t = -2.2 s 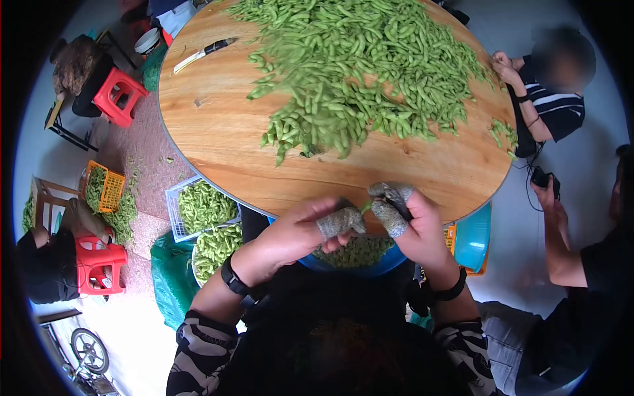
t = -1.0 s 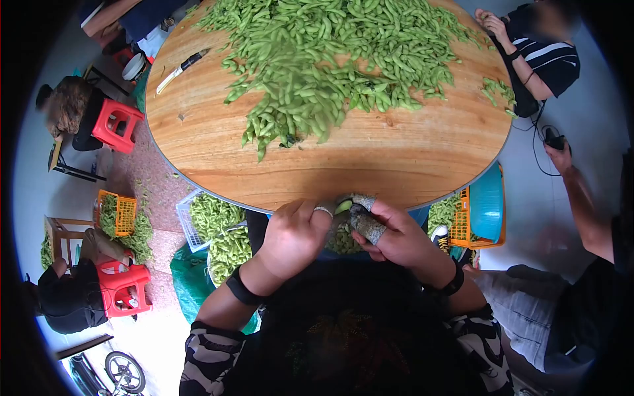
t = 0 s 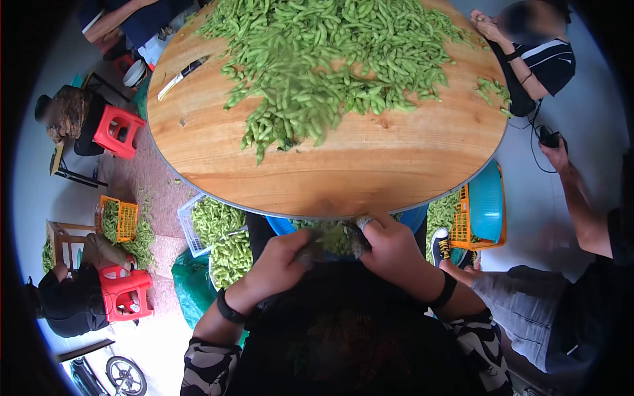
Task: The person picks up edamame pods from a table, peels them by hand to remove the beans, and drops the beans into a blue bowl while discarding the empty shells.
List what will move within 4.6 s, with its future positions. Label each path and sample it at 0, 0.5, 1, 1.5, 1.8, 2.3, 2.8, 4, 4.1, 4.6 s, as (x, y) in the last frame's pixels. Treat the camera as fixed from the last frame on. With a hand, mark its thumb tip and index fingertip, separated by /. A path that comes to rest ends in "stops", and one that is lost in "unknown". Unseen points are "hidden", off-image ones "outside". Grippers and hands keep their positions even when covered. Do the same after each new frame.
small dark-handled blade: (358, 236) (356, 232) (377, 205) (402, 92) (401, 139) (395, 122) (390, 140) (365, 217) (365, 215) (365, 210)
green edamame pod: (334, 238) (308, 224) (281, 208) hidden hidden hidden hidden hidden hidden hidden
green edamame pod: hidden hidden hidden hidden hidden hidden (361, 128) (352, 207) (352, 207) (349, 201)
left hand: (311, 258)/(321, 247) (328, 263)/(332, 262) (262, 228)/(266, 229) (199, 210)/(188, 207) (322, 210)/(323, 200) (350, 209)/(350, 200) (354, 194)/(355, 187) (337, 233)/(342, 225) (341, 229)/(350, 229) (347, 231)/(339, 221)
right hand: (358, 243)/(363, 230) (340, 247)/(338, 242) (362, 215)/(361, 199) (384, 99)/(396, 98) (382, 140)/(389, 130) (385, 128)/(397, 122) (374, 148)/(386, 143) (367, 223)/(351, 216) (368, 224)/(352, 218) (364, 228)/(354, 217)

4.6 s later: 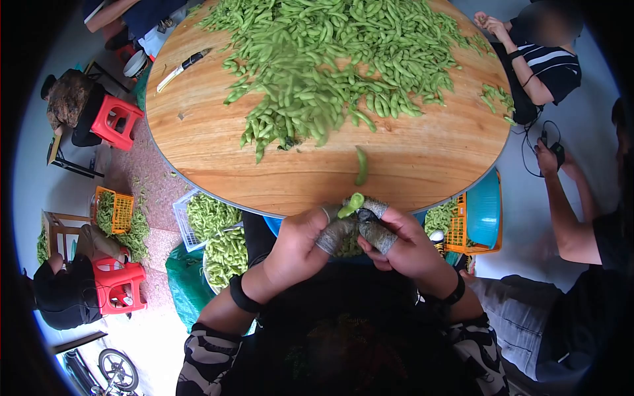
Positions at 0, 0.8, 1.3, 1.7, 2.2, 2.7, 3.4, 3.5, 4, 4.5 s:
small dark-handled blade: (367, 216) (369, 229) (353, 252) (340, 253) (345, 243) (351, 233) (342, 238) (344, 231) (347, 246) (361, 230)
green edamame pod: (351, 206) (347, 237) hidden hidden hidden (330, 238) hidden hidden hidden (328, 258)
left hand: (348, 236)/(339, 226) (325, 252)/(327, 262) (324, 274)/(327, 268) (316, 265)/(317, 261) (309, 257)/(312, 253) (316, 254)/(314, 249) (321, 255)/(322, 256) (318, 257)/(319, 255) (318, 250)/(307, 253) (325, 247)/(333, 245)
right hand: (364, 234)/(355, 222) (343, 254)/(352, 223) (342, 276)/(355, 257) (336, 266)/(339, 248) (340, 254)/(335, 236) (332, 240)/(328, 223) (336, 249)/(337, 233) (343, 237)/(344, 223) (340, 249)/(342, 236) (338, 246)/(335, 237)

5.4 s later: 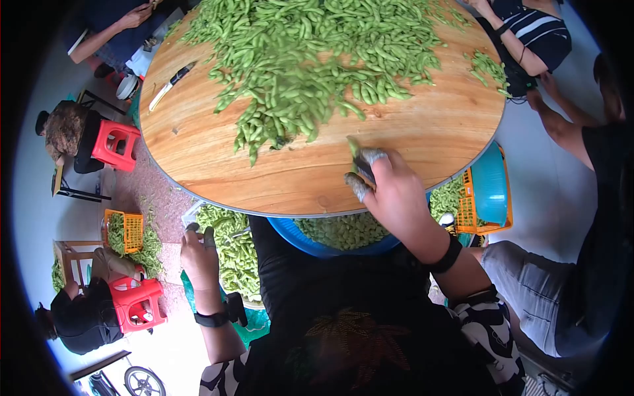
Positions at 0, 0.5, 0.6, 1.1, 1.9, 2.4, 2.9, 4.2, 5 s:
small dark-handled blade: (365, 170) (387, 194) (383, 198) (360, 206) (357, 219) (356, 228) (353, 223) (358, 203) (346, 210)
green edamame pod: (354, 152) (354, 201) (341, 192) (342, 203) (334, 219) (341, 229) hidden hidden hidden
green edamame pod: hidden hidden hidden hidden hidden hidden hidden (327, 183) (332, 208)
left hand: (206, 230)/(199, 230) (324, 222)/(339, 198) (327, 227)/(337, 206) (330, 225)/(334, 209) (326, 231)/(334, 239) (329, 256)/(334, 248) (321, 249)/(322, 249) (322, 211)/(329, 197) (324, 234)/(326, 228)
right hand: (360, 182)/(367, 165) (364, 206)/(364, 191) (366, 211)/(362, 193) (360, 223)/(344, 210) (364, 236)/(341, 221) (354, 239)/(351, 215) (335, 240)/(338, 216) (344, 214)/(344, 189) (346, 226)/(326, 214)

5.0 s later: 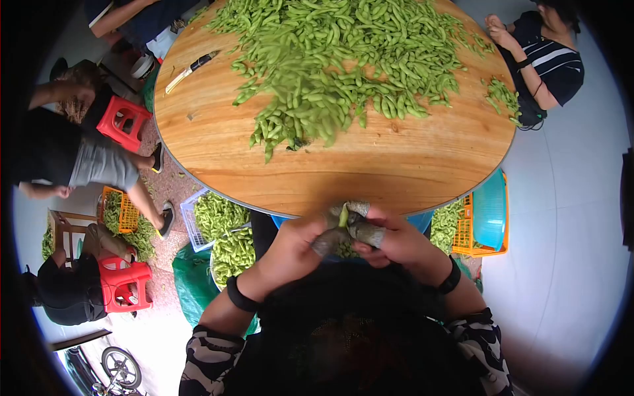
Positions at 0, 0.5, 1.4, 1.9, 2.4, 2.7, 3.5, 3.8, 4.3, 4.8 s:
small dark-handled blade: (358, 219) (358, 215) (364, 230) (380, 214) (433, 119) (403, 194) (377, 232) (372, 230) (378, 235) (369, 249)
green edamame pod: (344, 215) (341, 209) (349, 237) (271, 211) hidden hidden hidden hidden hidden hidden
green edamame pod: hidden hidden hidden hidden hidden (374, 201) (360, 229) (356, 224) (362, 236) (343, 244)
left hand: (331, 240)/(335, 233) (328, 225)/(325, 217) (336, 255)/(343, 254) (268, 234)/(274, 229) (258, 209)/(250, 188) (344, 233)/(358, 211) (345, 246)/(351, 239) (344, 237)/(343, 228) (348, 257)/(351, 253) (318, 257)/(314, 257)
right hand: (356, 234)/(337, 220) (356, 234)/(342, 218) (359, 243)/(367, 229) (367, 225)/(369, 206) (423, 122)/(430, 116) (387, 211)/(378, 191) (380, 244)/(357, 239) (365, 246)/(351, 229) (365, 246)/(372, 221) (363, 257)/(364, 238)

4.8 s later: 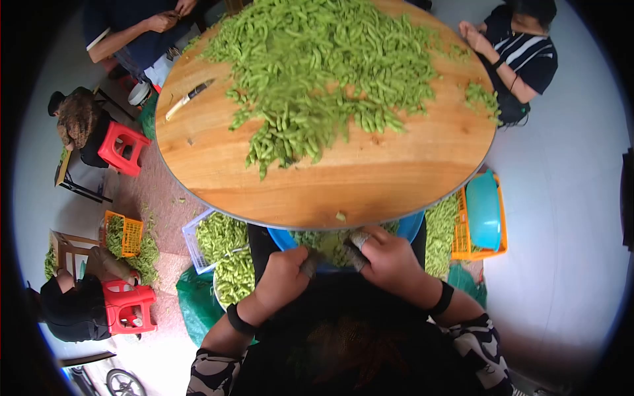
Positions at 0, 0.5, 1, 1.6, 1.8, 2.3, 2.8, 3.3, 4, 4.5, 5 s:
small dark-handled blade: (357, 250) (356, 236) (355, 221) (412, 134) (405, 130) (391, 209) (379, 203) (375, 213) (363, 221) (365, 225) (355, 235)
green edamame pod: (333, 248) (283, 242) (241, 235) hidden hidden hidden hidden hidden hidden hidden hidden
green edamame pod: hidden hidden hidden hidden (394, 126) (356, 194) (356, 215) (357, 204) (350, 217) (346, 216) (344, 240)
left hand: (312, 262)/(308, 263) (342, 275)/(349, 271) (240, 252)/(241, 253) (216, 209)/(212, 201) (282, 203)/(282, 190) (357, 215)/(357, 200) (355, 227)/(352, 214) (351, 218)/(358, 213) (341, 234)/(343, 228) (335, 243)/(336, 239) (333, 256)/(340, 247)
right hand: (352, 258)/(352, 241) (343, 260)/(339, 255) (355, 230)/(358, 212) (401, 138)/(410, 133) (398, 136)/(407, 130) (372, 212)/(376, 197) (365, 214)/(363, 205) (371, 227)/(361, 208) (367, 227)/(349, 221) (362, 238)/(348, 217) (349, 246)/(350, 223)

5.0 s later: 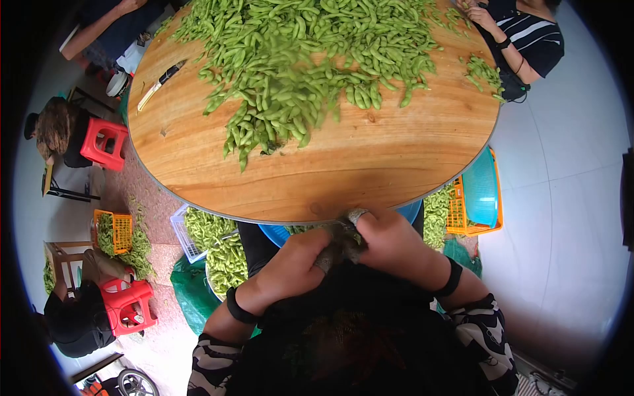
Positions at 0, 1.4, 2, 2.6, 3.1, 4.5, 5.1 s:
small dark-handled blade: (353, 231) (368, 192) (365, 205) (356, 211) (359, 212) (385, 100) (380, 199)
green edamame pod: hidden (347, 185) (348, 205) (339, 208) (341, 214) (189, 221) hidden
left hand: (329, 256)/(336, 246) (341, 210)/(353, 195) (333, 219)/(341, 204) (324, 228)/(325, 221) (328, 242)/(333, 233) (192, 237)/(194, 237) (334, 231)/(350, 220)
right hand: (347, 243)/(346, 218) (364, 207)/(350, 186) (361, 219)/(345, 204) (363, 230)/(342, 206) (350, 227)/(349, 206) (373, 108)/(387, 102) (356, 218)/(349, 196)

